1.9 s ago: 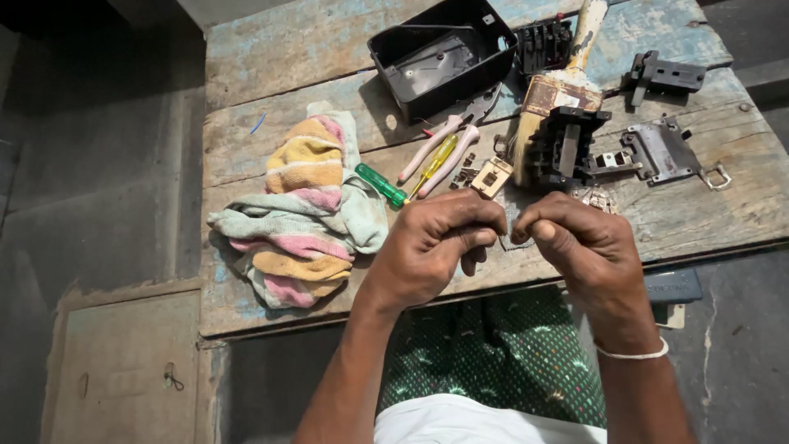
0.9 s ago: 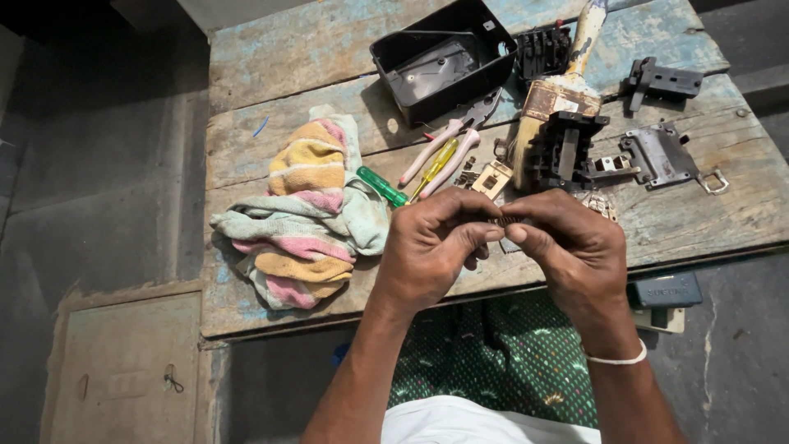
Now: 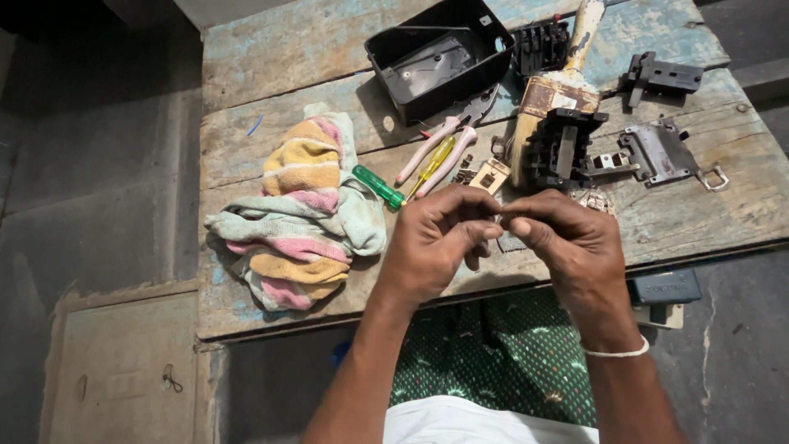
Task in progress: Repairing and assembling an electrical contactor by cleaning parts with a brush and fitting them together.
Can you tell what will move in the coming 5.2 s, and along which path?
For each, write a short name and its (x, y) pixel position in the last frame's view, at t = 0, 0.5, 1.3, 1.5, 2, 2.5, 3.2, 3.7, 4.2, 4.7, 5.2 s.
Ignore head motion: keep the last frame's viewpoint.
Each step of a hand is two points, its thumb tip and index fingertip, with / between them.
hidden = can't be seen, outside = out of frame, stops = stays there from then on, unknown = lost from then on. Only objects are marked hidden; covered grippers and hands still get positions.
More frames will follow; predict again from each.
left hand: (494, 223)/(499, 209) (489, 221)/(493, 208) (478, 216)/(484, 205) (481, 214)/(485, 206) (546, 201)/(544, 157) (553, 194)/(533, 119) (551, 192)/(534, 132) (547, 193)/(539, 95) (546, 197)/(562, 87) (575, 182)/(556, 80) (573, 199)/(532, 95)
right hand: (515, 227)/(509, 210) (509, 234)/(513, 200) (525, 218)/(523, 205) (533, 212)/(530, 202) (601, 179)/(602, 163) (588, 152)/(591, 136) (573, 156)/(571, 135) (568, 155)/(568, 131) (565, 160)/(571, 131) (582, 142)/(581, 118) (581, 149)/(567, 130)

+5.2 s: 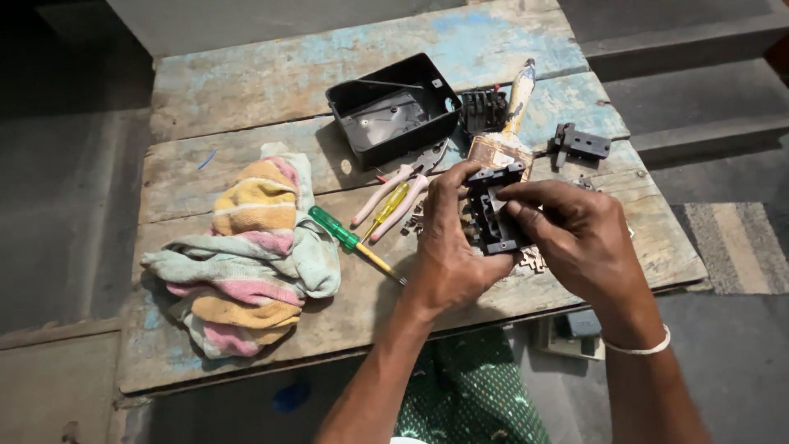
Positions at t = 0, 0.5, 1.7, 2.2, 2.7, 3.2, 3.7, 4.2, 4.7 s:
black contactor housing: (496, 211) (466, 227) (416, 234) (408, 228) (410, 230) (418, 233) (439, 231) (482, 233) (538, 243)
left hand: (509, 250)/(475, 162) (494, 272)/(444, 187) (443, 277)/(397, 191) (433, 276)/(391, 186) (431, 275)/(392, 187) (442, 277)/(399, 191) (463, 274)/(417, 187) (504, 277)/(460, 186) (557, 293)/(525, 195)
right hand: (515, 209)/(504, 192) (483, 218)/(472, 204) (492, 199)/(479, 202) (482, 222)/(465, 190) (484, 209)/(461, 199) (456, 214)/(456, 212) (455, 224)/(454, 216) (499, 226)/(499, 217) (555, 247)/(556, 231)

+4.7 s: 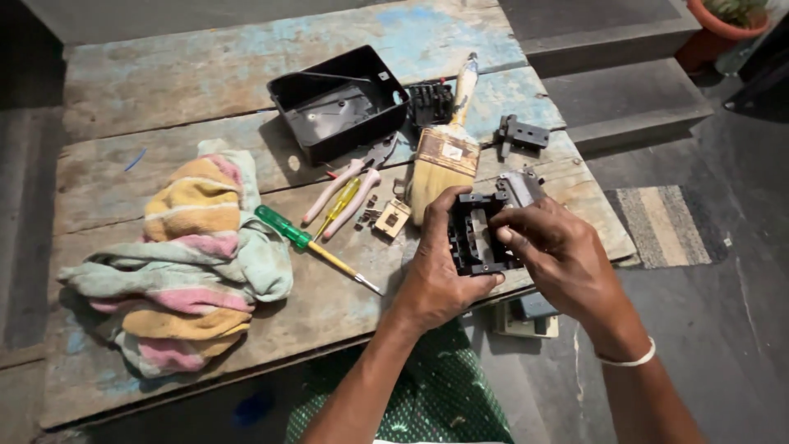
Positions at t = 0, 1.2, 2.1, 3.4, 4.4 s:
black contactor housing: (482, 233) (508, 240) (512, 244) (498, 238) (470, 225)
left hand: (502, 280)/(467, 186) (524, 293)/(499, 189) (527, 295)/(505, 192) (512, 289)/(487, 188) (494, 267)/(441, 178)
right hand: (498, 236)/(498, 221) (541, 247)/(529, 235) (540, 257)/(535, 235) (519, 255)/(516, 225) (496, 253)/(496, 218)

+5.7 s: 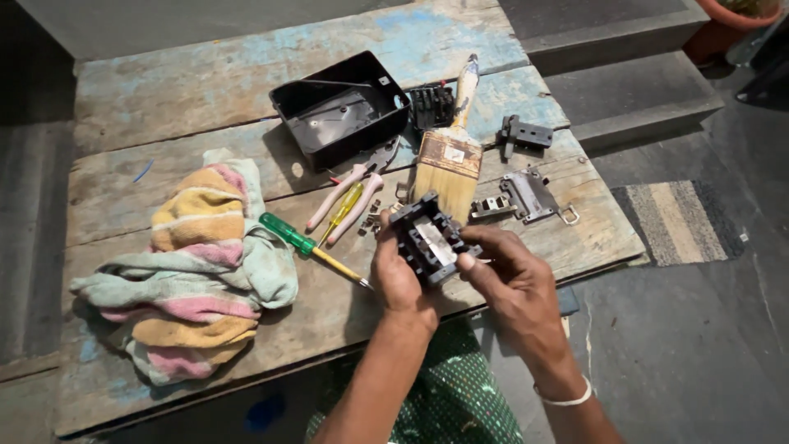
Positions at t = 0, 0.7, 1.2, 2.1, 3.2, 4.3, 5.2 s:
black contactor housing: (432, 241) (396, 217) (347, 221) (343, 235) (409, 238) (508, 193) (526, 169)
beige contactor coil: (397, 222) (397, 222) (397, 222) (397, 222) (513, 191) (588, 169) (576, 152)
left hand: (383, 219)/(410, 209) (360, 207)/(381, 185) (310, 210)/(330, 180) (307, 222)/(332, 195) (369, 209)/(402, 198) (476, 162)/(512, 167) (507, 137)/(536, 145)
right hand: (463, 262)/(462, 236) (505, 226)/(493, 217) (481, 227)/(478, 217) (393, 244)/(422, 210) (530, 181)/(510, 178) (609, 163)/(577, 147) (588, 161)/(578, 147)

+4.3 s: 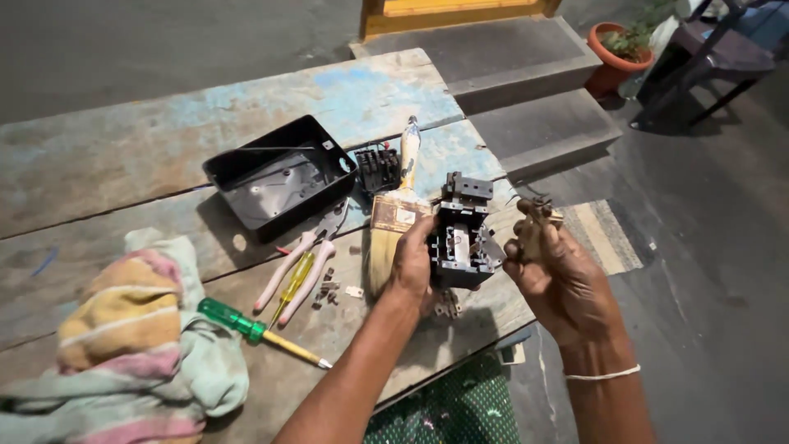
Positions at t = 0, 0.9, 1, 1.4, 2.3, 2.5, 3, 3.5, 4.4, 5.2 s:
black contactor housing: (462, 245) (478, 222) (480, 223) (490, 228) (494, 231) (494, 229) (493, 227) (495, 227) (494, 226) (488, 224)
beige contactor coil: (538, 233) (527, 213) (527, 214) (529, 208) (525, 206) (521, 206) (518, 207) (518, 207) (516, 208) (511, 207)
left hand: (430, 214)/(465, 220) (460, 190)/(486, 199) (463, 191)/(489, 198) (469, 198)/(496, 205) (476, 201)/(479, 203) (475, 199)/(485, 204) (473, 197)/(494, 204) (473, 196)/(493, 204) (457, 181)/(479, 193) (454, 178)/(492, 191)
right hand: (555, 227)/(525, 208) (534, 219)/(524, 203) (533, 222)/(525, 206) (535, 220)/(531, 204) (529, 216)/(529, 193) (524, 218)/(527, 191) (519, 220)/(525, 192) (520, 220)/(524, 192) (519, 221)/(523, 194) (516, 220)/(515, 196)

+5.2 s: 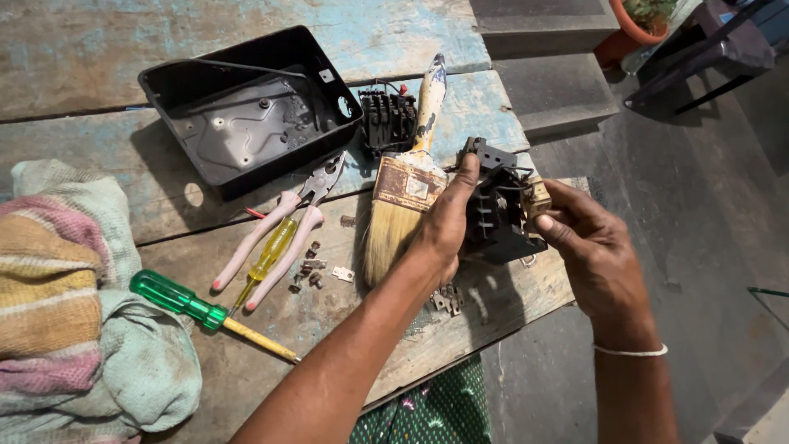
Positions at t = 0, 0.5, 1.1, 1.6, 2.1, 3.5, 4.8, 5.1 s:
black contactor housing: (499, 218) (498, 218) (500, 219) (500, 226) (495, 224) (496, 224) (455, 338) (444, 324)
beige contactor coil: (534, 202) (529, 202) (524, 205) (517, 211) (518, 213) (501, 221) (458, 333) (448, 323)
left hand: (467, 156)/(505, 172) (465, 157)/(508, 172) (469, 159)/(500, 174) (515, 191)/(485, 185) (519, 210)/(500, 189) (504, 223)/(498, 183) (467, 370)/(453, 299) (462, 355)/(442, 290)
right hand: (541, 222)/(537, 186) (538, 222)/(535, 188) (534, 225)/(529, 191) (522, 229)/(518, 196) (522, 229)/(512, 195) (531, 223)/(506, 193) (480, 341)/(463, 280) (466, 324)/(449, 265)

